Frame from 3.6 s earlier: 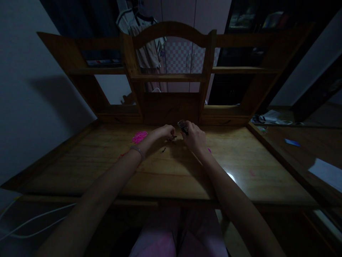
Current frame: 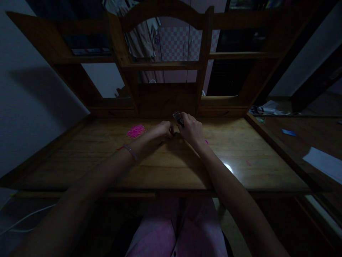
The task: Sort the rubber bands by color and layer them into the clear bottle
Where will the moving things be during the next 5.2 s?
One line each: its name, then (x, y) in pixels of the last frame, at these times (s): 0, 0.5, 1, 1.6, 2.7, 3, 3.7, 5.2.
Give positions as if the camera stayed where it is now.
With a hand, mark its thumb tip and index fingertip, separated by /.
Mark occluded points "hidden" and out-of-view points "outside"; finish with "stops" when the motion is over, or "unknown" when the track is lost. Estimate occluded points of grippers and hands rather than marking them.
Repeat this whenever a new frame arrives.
clear plastic bottle: (179, 119) (178, 120) (179, 119) (174, 123) (171, 128) (173, 127) (173, 124) (182, 120)
bunch of black rubber bands: (172, 134) (172, 133) (173, 133) (166, 122) (166, 128) (169, 126) (169, 122) (163, 136)
left hand: (171, 137)/(173, 135) (172, 134)/(175, 132) (177, 133)/(178, 131) (167, 121)/(166, 120) (168, 125)/(166, 124) (167, 125)/(168, 122) (166, 119)/(168, 117) (162, 135)/(163, 136)
right hand: (181, 123)/(181, 115) (179, 122)/(181, 115) (181, 123)/(181, 114) (180, 127)/(176, 118) (176, 131)/(170, 123) (177, 131)/(172, 121) (172, 129)/(171, 117) (184, 114)/(185, 114)

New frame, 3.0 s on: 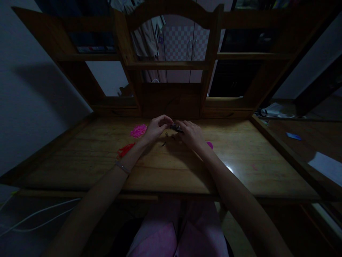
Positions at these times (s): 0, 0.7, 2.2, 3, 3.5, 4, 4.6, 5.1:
clear plastic bottle: (176, 128) (177, 125) (187, 121) (186, 122) (186, 122) (185, 123) (184, 124) (177, 125)
bunch of black rubber bands: (173, 127) (174, 123) (166, 136) (172, 136) (163, 143) (164, 145) (166, 144) (163, 136)
left hand: (171, 126)/(172, 123) (171, 120)/(173, 118) (165, 136)/(166, 136) (169, 139)/(173, 138) (163, 143)/(164, 143) (164, 145)/(164, 143) (164, 145)/(165, 144) (164, 139)/(165, 138)
right hand: (181, 132)/(175, 122) (177, 130)/(175, 118) (189, 115)/(190, 115) (188, 116)/(189, 115) (188, 116)/(189, 115) (186, 116)/(187, 116) (184, 117)/(186, 116) (177, 131)/(175, 118)

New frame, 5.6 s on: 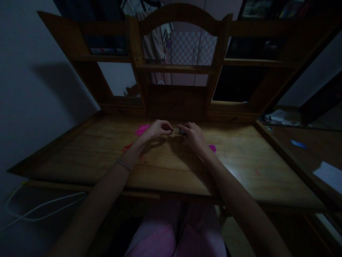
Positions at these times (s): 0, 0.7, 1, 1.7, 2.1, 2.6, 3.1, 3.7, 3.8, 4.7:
bunch of black rubber bands: (172, 132) (172, 132) (172, 131) (174, 131) (177, 127) (177, 124) hidden hidden hidden hidden
left hand: (172, 133)/(172, 131) (172, 134)/(174, 126) (174, 135)/(177, 124) (174, 132)/(179, 123) (176, 128)/(178, 122) (175, 124)/(179, 118) (174, 125)/(180, 120) (175, 123)/(181, 120) (176, 122)/(180, 119) (165, 118)/(172, 114)
right hand: (186, 134)/(178, 125) (186, 136)/(175, 126) (185, 136)/(176, 127) (182, 136)/(175, 126) (181, 135)/(178, 123) (181, 133)/(179, 120) (182, 132)/(180, 120) (181, 133)/(180, 120) (179, 133)/(180, 120) (177, 131)/(180, 122)

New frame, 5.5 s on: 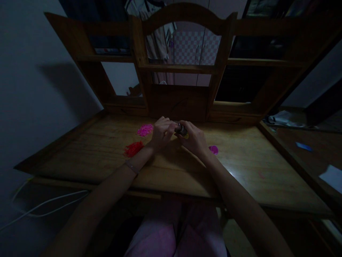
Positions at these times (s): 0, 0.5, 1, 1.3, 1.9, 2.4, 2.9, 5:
left hand: (174, 125)/(180, 131) (176, 124)/(180, 122) (180, 126)/(181, 114) (179, 126)/(183, 118) stops
right hand: (179, 134)/(178, 124) (180, 133)/(180, 122) (179, 133)/(180, 125) (179, 133)/(179, 124) (179, 134)/(179, 124) (179, 133)/(178, 123) (179, 132)/(179, 124) (183, 131)/(185, 121)

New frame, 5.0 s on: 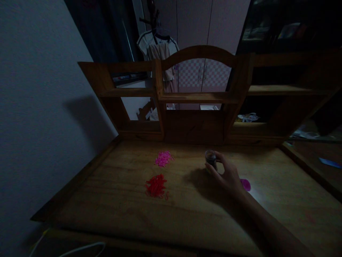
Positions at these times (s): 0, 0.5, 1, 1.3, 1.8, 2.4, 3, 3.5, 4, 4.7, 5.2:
clear plastic bottle: (211, 161) (208, 162) (199, 171) (197, 174) (198, 173) (185, 165) (184, 172) (178, 178) (175, 179) stops
bunch of red rubber bands: (157, 186) (157, 186) (163, 184) (162, 184) (159, 186) (157, 189) (160, 187) stops
right hand: (210, 165)/(211, 154) (207, 169)/(206, 152) (201, 180)/(196, 162) (200, 181)/(194, 165) (199, 181)/(193, 166) (186, 173)/(184, 155) (187, 180)/(182, 163) (185, 183)/(175, 171) (184, 183)/(173, 172) (183, 184)/(172, 172) (181, 184)/(173, 171)

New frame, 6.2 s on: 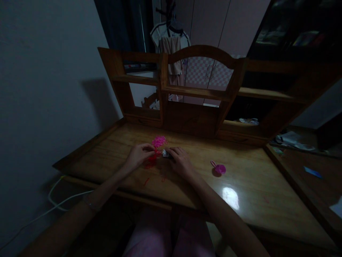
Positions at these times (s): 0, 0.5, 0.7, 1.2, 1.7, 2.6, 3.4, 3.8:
bunch of red rubber bands: (154, 156) (156, 154) (155, 154) (155, 155) (158, 153) (158, 153) (163, 150) (163, 149)
left hand: (156, 153)/(156, 151) (159, 147)/(160, 146) (159, 149)/(160, 148) (161, 150)/(157, 150) (160, 144)/(162, 149) (162, 146)/(161, 148) (159, 145)/(166, 146) (160, 147)/(164, 144)

